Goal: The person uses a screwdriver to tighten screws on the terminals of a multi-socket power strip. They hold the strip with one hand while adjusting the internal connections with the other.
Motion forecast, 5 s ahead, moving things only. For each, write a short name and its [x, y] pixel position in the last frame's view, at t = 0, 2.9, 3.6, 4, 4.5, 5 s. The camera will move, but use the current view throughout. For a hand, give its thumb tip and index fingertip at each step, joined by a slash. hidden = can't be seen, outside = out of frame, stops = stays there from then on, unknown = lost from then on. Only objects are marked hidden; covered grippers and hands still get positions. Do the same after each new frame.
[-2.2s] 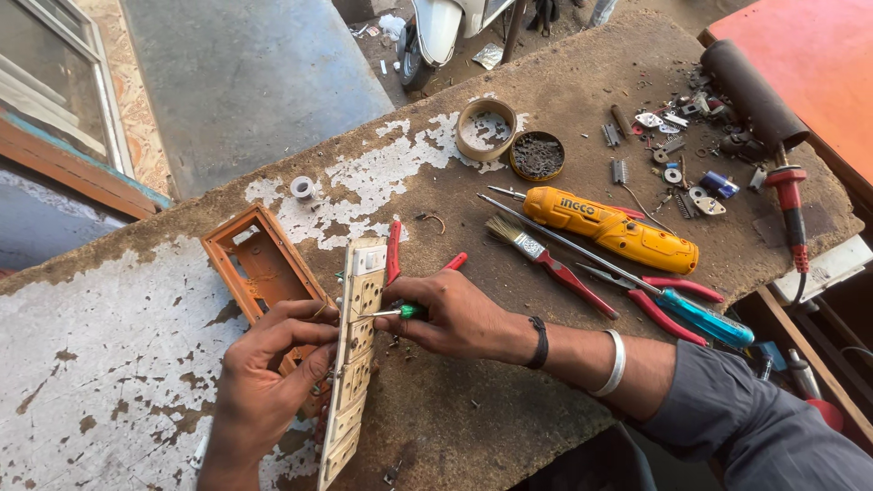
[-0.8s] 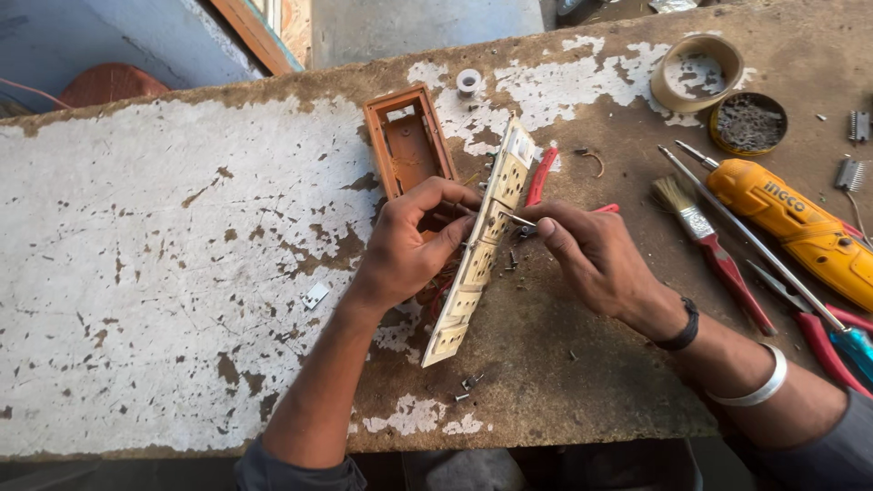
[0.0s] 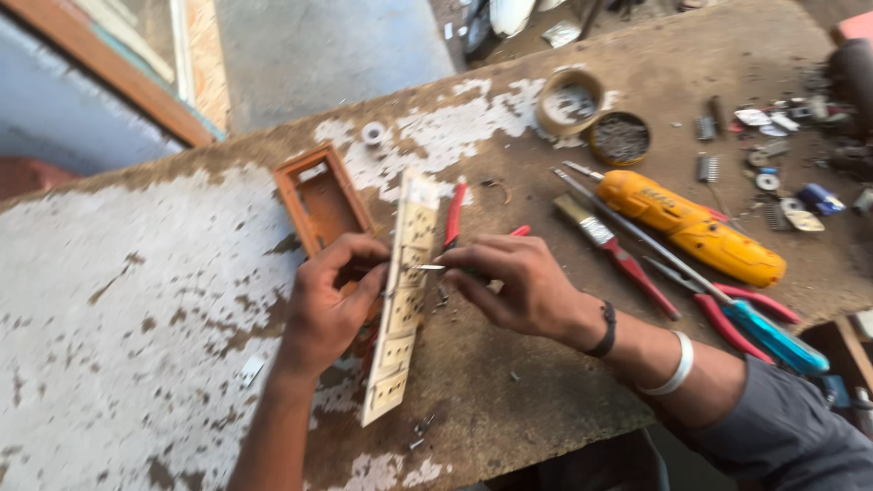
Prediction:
cream multi-socket power strip panel: [402, 296] [382, 270] [403, 310] stops
left hand: [389, 269]/[390, 261] [371, 270]/[370, 262] [390, 271]/[382, 273] [400, 274]/[386, 276] stops
right hand: [450, 281]/[444, 264] [461, 298]/[472, 281] [455, 288]/[461, 267] [452, 291]/[463, 267] [448, 292]/[450, 264] [446, 292]/[450, 267]

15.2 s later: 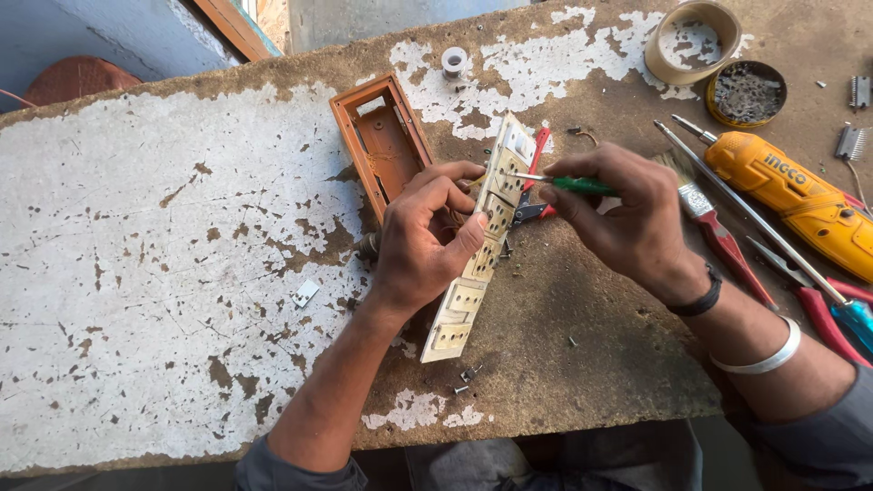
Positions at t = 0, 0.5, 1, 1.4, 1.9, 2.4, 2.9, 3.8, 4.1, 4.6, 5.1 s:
cream multi-socket power strip panel: [480, 241] [482, 246] [477, 254] [480, 256] [471, 249] [462, 252] [470, 260] stops
small green screwdriver: [559, 181] [547, 181] [554, 182] [553, 181] [556, 191] [537, 198] stops
left hand: [485, 218]/[469, 222] [476, 216]/[468, 218] [485, 226]/[469, 225] [484, 227]/[473, 225] [443, 201]/[441, 198] [447, 195]/[444, 173] [453, 193]/[459, 178] [469, 198]/[472, 187] stops
right hand: [551, 193]/[557, 178] [542, 201]/[547, 178] [541, 194]/[546, 185] [541, 181]/[542, 190] [546, 202]/[540, 193] [540, 221]/[544, 185] [541, 210]/[548, 182] [536, 210]/[549, 191] [537, 206]/[555, 197] [537, 214]/[553, 192] [535, 213]/[551, 195]

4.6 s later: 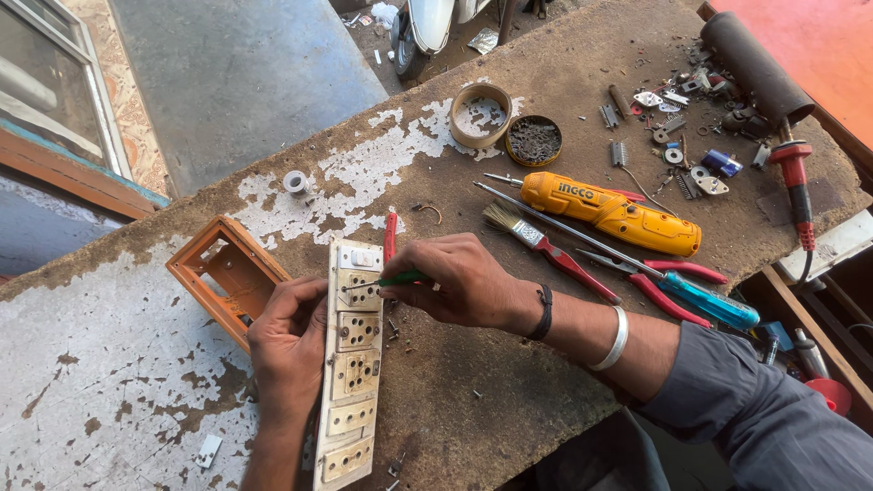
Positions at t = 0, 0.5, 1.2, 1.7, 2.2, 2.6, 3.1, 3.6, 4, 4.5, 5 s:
right hand: [390, 299]/[395, 277] [388, 299]/[395, 280] [386, 296]/[397, 276] [395, 297]/[388, 274] [385, 294]/[367, 246] [387, 294]/[368, 252] [386, 294]/[372, 265] stops

